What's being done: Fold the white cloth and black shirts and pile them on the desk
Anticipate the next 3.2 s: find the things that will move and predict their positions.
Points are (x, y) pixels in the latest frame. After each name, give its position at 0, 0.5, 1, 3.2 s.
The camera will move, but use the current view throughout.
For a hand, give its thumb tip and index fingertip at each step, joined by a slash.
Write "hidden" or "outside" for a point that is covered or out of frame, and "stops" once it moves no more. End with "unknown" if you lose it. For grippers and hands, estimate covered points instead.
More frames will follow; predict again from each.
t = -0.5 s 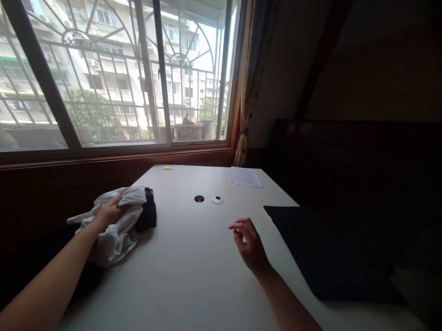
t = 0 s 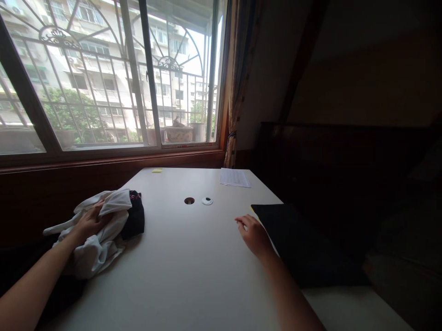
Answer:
white cloth: (103, 232) (105, 231) (93, 227) (93, 230)
black shirt: (304, 245) (304, 245) (309, 245) (180, 243)
right hand: (241, 222)/(235, 220) (273, 223)/(280, 219) (280, 226)/(280, 229) (238, 214)/(239, 213)

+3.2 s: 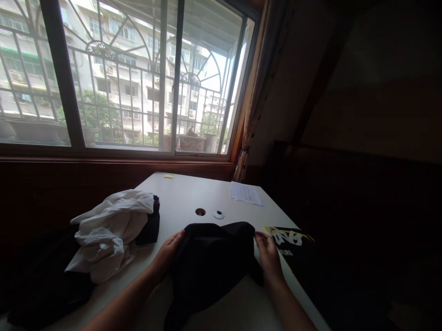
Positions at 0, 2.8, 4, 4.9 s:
black shirt: (211, 262) (198, 271) (209, 270) (205, 272)
left hand: (184, 231)/(192, 233) (175, 234)/(176, 233) (198, 265)/(200, 234) (185, 249)/(190, 242)
right hand: (256, 235)/(256, 234) (226, 260)/(224, 245) (234, 251)/(231, 252) (232, 249)/(224, 254)

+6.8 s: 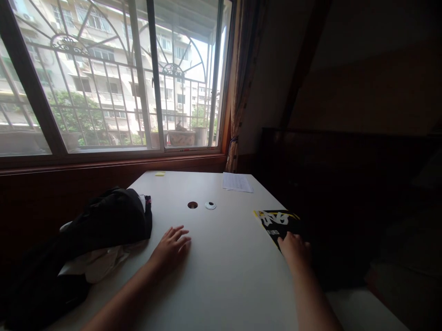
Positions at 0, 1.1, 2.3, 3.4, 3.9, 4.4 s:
black shirt with yellow and white print: (311, 250) (271, 249) (197, 246) (198, 245) (171, 205) (197, 251)
left hand: (184, 243)/(191, 241) (183, 242)/(189, 245) (182, 234)/(184, 228) (192, 243)/(190, 242) (148, 202)/(144, 203) (154, 246)/(160, 243)
right hand: (283, 236)/(287, 234) (257, 228)/(256, 231) (261, 198)/(260, 199) (199, 252)/(193, 252) (242, 221)/(239, 219) (272, 249)/(268, 248)

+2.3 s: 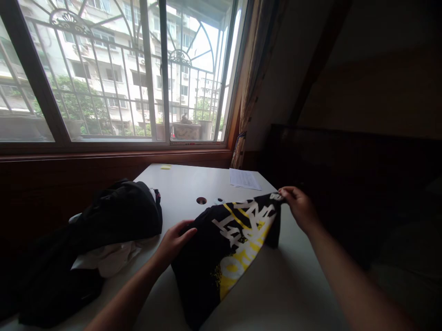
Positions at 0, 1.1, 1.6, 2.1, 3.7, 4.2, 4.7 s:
black shirt with yellow and white print: (224, 248) (224, 256) (209, 228) (222, 264) (232, 274) (182, 244) (140, 218)
left hand: (197, 231)/(198, 225) (207, 241)/(204, 239) (166, 198)/(159, 198) (170, 243)/(174, 239) (209, 277)/(217, 276) unknown
right hand: (279, 197)/(277, 198) (213, 249)/(207, 250) (263, 221)/(260, 219) (290, 250)/(286, 249) (285, 248)/(277, 255) (277, 251)/(274, 261) (268, 250)/(271, 264)

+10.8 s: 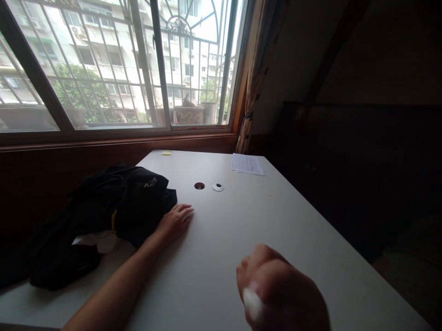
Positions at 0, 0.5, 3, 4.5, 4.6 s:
left hand: (189, 217)/(196, 211) (213, 242)/(219, 229) (224, 262)/(230, 264) (214, 257)/(219, 259) (215, 256)/(221, 259)

